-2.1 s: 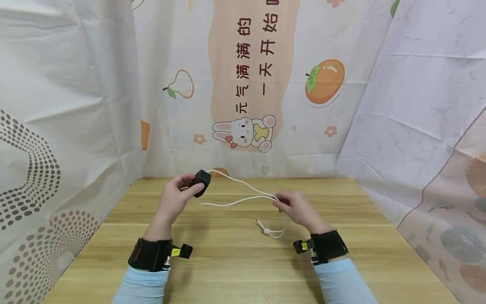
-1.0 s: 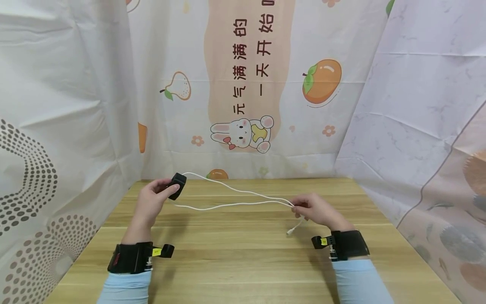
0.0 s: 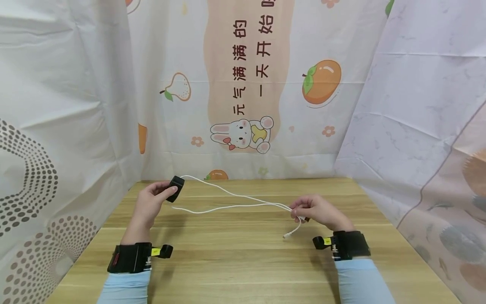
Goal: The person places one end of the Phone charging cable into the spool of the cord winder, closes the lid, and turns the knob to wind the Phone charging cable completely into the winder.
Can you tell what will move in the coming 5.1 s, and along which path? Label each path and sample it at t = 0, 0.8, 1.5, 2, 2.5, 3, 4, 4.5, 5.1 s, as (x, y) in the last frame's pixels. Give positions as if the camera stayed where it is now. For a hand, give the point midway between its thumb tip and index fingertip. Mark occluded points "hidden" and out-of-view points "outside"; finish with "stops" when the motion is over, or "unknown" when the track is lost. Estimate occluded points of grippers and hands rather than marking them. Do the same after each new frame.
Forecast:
black cord winder: (175, 187) (180, 190) (199, 194) (202, 194) (213, 196) (230, 207) (232, 209) (232, 208) (228, 206)
white phone charging cable: (243, 203) (242, 202) (237, 210) (232, 215) (236, 220) (242, 226) (247, 228) stops
left hand: (176, 186) (181, 188) (201, 193) (204, 192) (217, 197) (235, 211) (238, 214) (237, 212) (233, 208)
right hand: (297, 213) (298, 212) (279, 223) (282, 208) (276, 195) (260, 201) (264, 203) (265, 202) (278, 195)

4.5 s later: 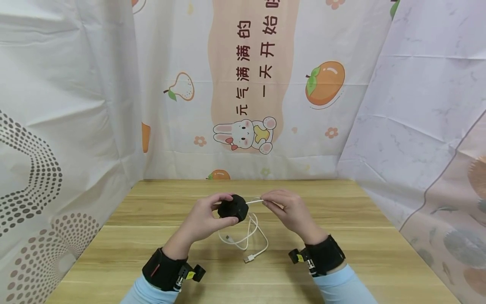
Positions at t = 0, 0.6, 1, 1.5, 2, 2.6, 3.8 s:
black cord winder: (234, 208) (230, 206) (229, 205) (228, 205) (224, 202) (210, 194) (178, 185)
white phone charging cable: (250, 229) (249, 228) (249, 227) (248, 228) (245, 223) (247, 206) (239, 199)
left hand: (239, 212) (235, 208) (233, 206) (231, 205) (227, 202) (212, 192) (179, 183)
right hand: (267, 202) (280, 195) (264, 208) (251, 214) unknown

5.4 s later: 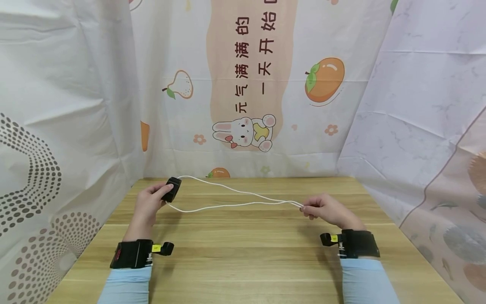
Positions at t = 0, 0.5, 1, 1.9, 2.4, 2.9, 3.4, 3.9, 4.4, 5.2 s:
black cord winder: (172, 189) (174, 188) (185, 192) (207, 196) (227, 207) (232, 210) (231, 210) (227, 207) (220, 198) (213, 193)
white phone charging cable: (237, 203) (238, 203) (237, 208) (234, 211) (245, 225) (248, 229) (248, 230) (243, 226) (237, 224) (237, 224)
left hand: (172, 185) (173, 185) (187, 189) (209, 194) (231, 207) (235, 211) (234, 210) (229, 207) (222, 197) (214, 191)
right hand: (307, 212) (306, 214) (299, 228) (281, 197) (259, 201) (257, 207) (260, 205) (268, 196) (271, 192) (249, 207)

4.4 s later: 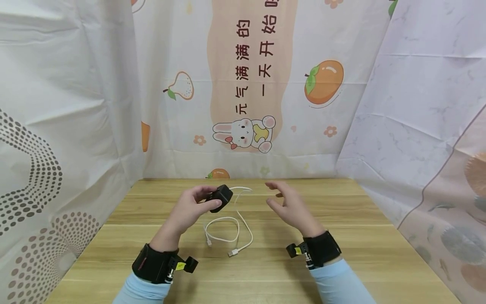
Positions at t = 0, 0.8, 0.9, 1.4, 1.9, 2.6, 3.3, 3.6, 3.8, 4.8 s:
black cord winder: (220, 198) (213, 193) (212, 192) (213, 192) (211, 192) (196, 188) (182, 186) (174, 185) (171, 186) (165, 187)
white phone charging cable: (237, 224) (238, 224) (239, 224) (234, 229) (236, 231) (240, 206) (235, 201) stops
left hand: (222, 197) (214, 192) (213, 191) (213, 191) (211, 190) (197, 186) (183, 184) (174, 184) (172, 184) (167, 184)
right hand: (271, 192) (249, 208) (247, 215) (237, 230) (240, 237) (255, 214) (279, 208) (289, 208) (292, 208) (301, 205)

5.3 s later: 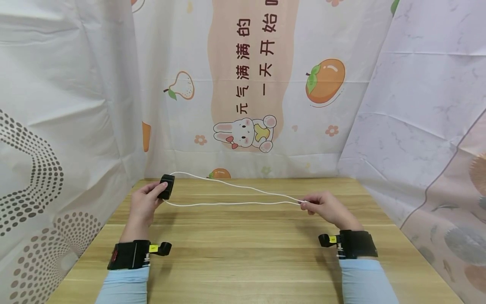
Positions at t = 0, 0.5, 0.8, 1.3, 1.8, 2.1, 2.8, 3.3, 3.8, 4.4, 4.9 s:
black cord winder: (166, 187) (169, 188) (170, 188) (176, 185) (195, 190) (205, 194) (214, 198) (217, 197) (228, 203) (237, 210) (242, 217)
white phone charging cable: (234, 201) (235, 203) (235, 203) (240, 198) (229, 207) (232, 210) (239, 216) (245, 215) (253, 224) (256, 236) (246, 251)
left hand: (166, 183) (169, 184) (170, 185) (177, 184) (196, 188) (208, 192) (218, 198) (223, 199) (234, 204) (242, 210) (247, 215)
right hand: (306, 206) (308, 210) (308, 211) (299, 212) (286, 222) (285, 227) (284, 226) (285, 199) (276, 192) (258, 207) (254, 215)

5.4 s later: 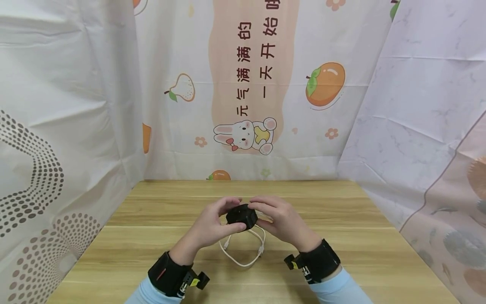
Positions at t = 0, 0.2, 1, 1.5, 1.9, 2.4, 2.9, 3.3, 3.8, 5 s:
black cord winder: (242, 217) (242, 217) (243, 217) (243, 221) (242, 218) (237, 216) (234, 213) (232, 212) (234, 213) (240, 220)
white phone charging cable: (244, 249) (243, 250) (246, 249) (248, 252) (249, 249) (249, 240) (249, 235) (245, 236) (245, 236) (246, 242)
left hand: (247, 215) (244, 211) (246, 220) (247, 225) (245, 221) (239, 216) (233, 210) (230, 207) (232, 209) (239, 214)
right hand: (255, 216) (255, 215) (257, 217) (254, 222) (256, 217) (263, 208) (267, 204) (266, 204) (258, 211) (247, 222)

